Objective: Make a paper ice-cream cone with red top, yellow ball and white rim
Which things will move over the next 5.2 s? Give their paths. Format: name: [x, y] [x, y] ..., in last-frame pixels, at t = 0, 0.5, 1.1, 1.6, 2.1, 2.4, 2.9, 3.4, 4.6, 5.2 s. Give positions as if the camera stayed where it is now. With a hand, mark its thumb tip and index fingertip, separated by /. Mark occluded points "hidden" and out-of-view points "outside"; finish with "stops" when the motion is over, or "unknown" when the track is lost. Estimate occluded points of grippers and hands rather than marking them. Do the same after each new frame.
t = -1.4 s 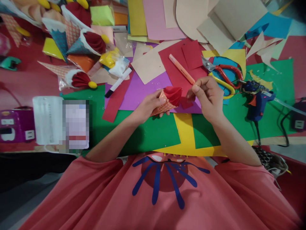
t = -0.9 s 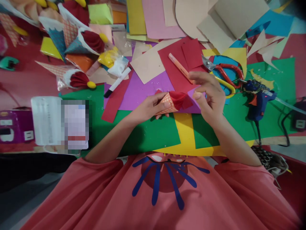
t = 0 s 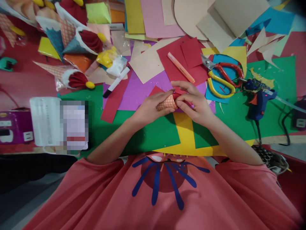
checkered paper cone with red pleated top: [171, 103] [169, 101] [168, 104] [168, 103] [167, 105] [168, 106] [168, 106] [171, 102] [169, 96] [170, 96]
left hand: [177, 110]/[176, 93] [167, 89]/[173, 108] [174, 101]/[172, 111] [167, 92]/[173, 110] [169, 93]/[171, 112] [171, 96]/[173, 112] [168, 99]/[172, 111] [171, 93]/[173, 109] [175, 103]/[171, 92] [173, 107]/[169, 88]
right hand: [176, 103]/[175, 107] [192, 96]/[183, 101] [173, 112]/[171, 112] [191, 97]/[184, 97] [174, 113]/[173, 108] [172, 114]/[172, 110] [173, 112]/[173, 109] [181, 107]/[178, 103] [180, 107]/[178, 96] [180, 105]/[177, 100]

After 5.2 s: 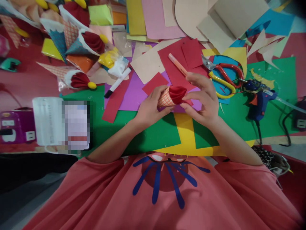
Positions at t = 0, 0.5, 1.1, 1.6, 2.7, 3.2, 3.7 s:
checkered paper cone with red pleated top: [171, 96] [173, 100] [175, 99] [172, 97] [172, 98] [172, 100] [170, 103]
right hand: [181, 105]/[178, 100] [178, 103]/[176, 106] [180, 98]/[177, 103] [175, 104]/[174, 103] [195, 90]/[188, 95] [178, 109]/[173, 88] [169, 114]/[166, 91]

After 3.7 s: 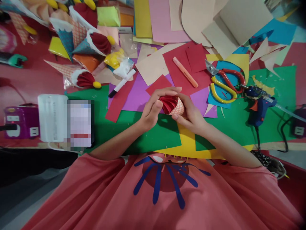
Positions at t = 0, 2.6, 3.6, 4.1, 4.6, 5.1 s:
checkered paper cone with red pleated top: [173, 105] [181, 90] [186, 78] stops
plastic packet of yellow clay: [114, 60] [114, 60] [112, 47] [173, 96] [172, 99] [172, 101]
right hand: [171, 116]/[170, 94] [181, 100]/[183, 89] [197, 85]/[196, 89] [181, 98]/[186, 98] [180, 101]/[184, 95] [177, 105]/[178, 97]

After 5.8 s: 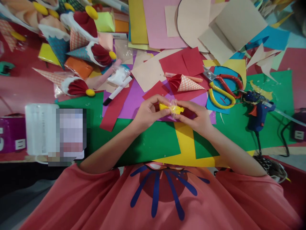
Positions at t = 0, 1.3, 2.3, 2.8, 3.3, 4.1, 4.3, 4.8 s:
plastic packet of yellow clay: [171, 110] [143, 92] [152, 95] [110, 77] [108, 76] [105, 73] stops
small yellow clay ball: hidden [201, 99] [206, 92] [206, 102] [193, 106] [174, 111] [174, 110] [177, 112]
left hand: [173, 111]/[168, 106] [145, 83]/[143, 82] [152, 90]/[150, 89] [95, 58]/[103, 63] unknown
right hand: [174, 117]/[171, 103] [192, 97]/[191, 99] [199, 91]/[199, 95] [203, 88]/[204, 106] [203, 88]/[208, 110] [178, 110]/[174, 102] [178, 112]/[175, 102] [175, 115]/[175, 112]

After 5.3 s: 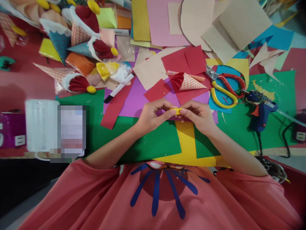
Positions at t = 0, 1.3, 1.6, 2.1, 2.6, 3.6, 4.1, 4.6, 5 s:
small yellow clay ball: [177, 111] [180, 107] [182, 102] [179, 111] [174, 105] hidden hidden hidden hidden
left hand: [178, 111]/[175, 111] [176, 107]/[184, 105] [174, 110]/[183, 97] [182, 116]/[190, 108] [172, 100]/[181, 101] [151, 88]/[178, 91] [156, 87]/[182, 96] [153, 87]/[179, 97] [150, 86]/[177, 92]
right hand: [179, 111]/[180, 114] [181, 106]/[184, 109] [186, 105]/[180, 96] [175, 114]/[177, 91] [184, 113]/[178, 94] [165, 130]/[157, 108] [161, 136]/[149, 120] [161, 134]/[152, 111] [160, 137]/[149, 121]

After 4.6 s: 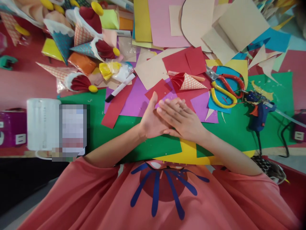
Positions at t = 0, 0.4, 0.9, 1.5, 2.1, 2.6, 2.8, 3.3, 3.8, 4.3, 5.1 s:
small yellow clay ball: hidden hidden hidden [164, 110] [165, 113] [179, 113] [181, 110] [178, 117] stops
left hand: [154, 87]/[180, 97] [151, 86]/[177, 92] [149, 86]/[175, 89] [151, 86]/[176, 91] [149, 82]/[179, 93] [160, 97]/[183, 92] [175, 121]/[184, 102] [179, 122]/[181, 112] [178, 122]/[183, 111] [176, 120]/[181, 110] [179, 120]/[180, 111]
right hand: [162, 133]/[153, 110] [161, 136]/[150, 120] [162, 140]/[150, 122] [164, 130]/[157, 107] [170, 131]/[161, 112] [176, 118]/[173, 110] [178, 116]/[176, 106] [181, 121]/[173, 116] [183, 118]/[173, 117] [182, 115]/[174, 116] [181, 119]/[173, 117]

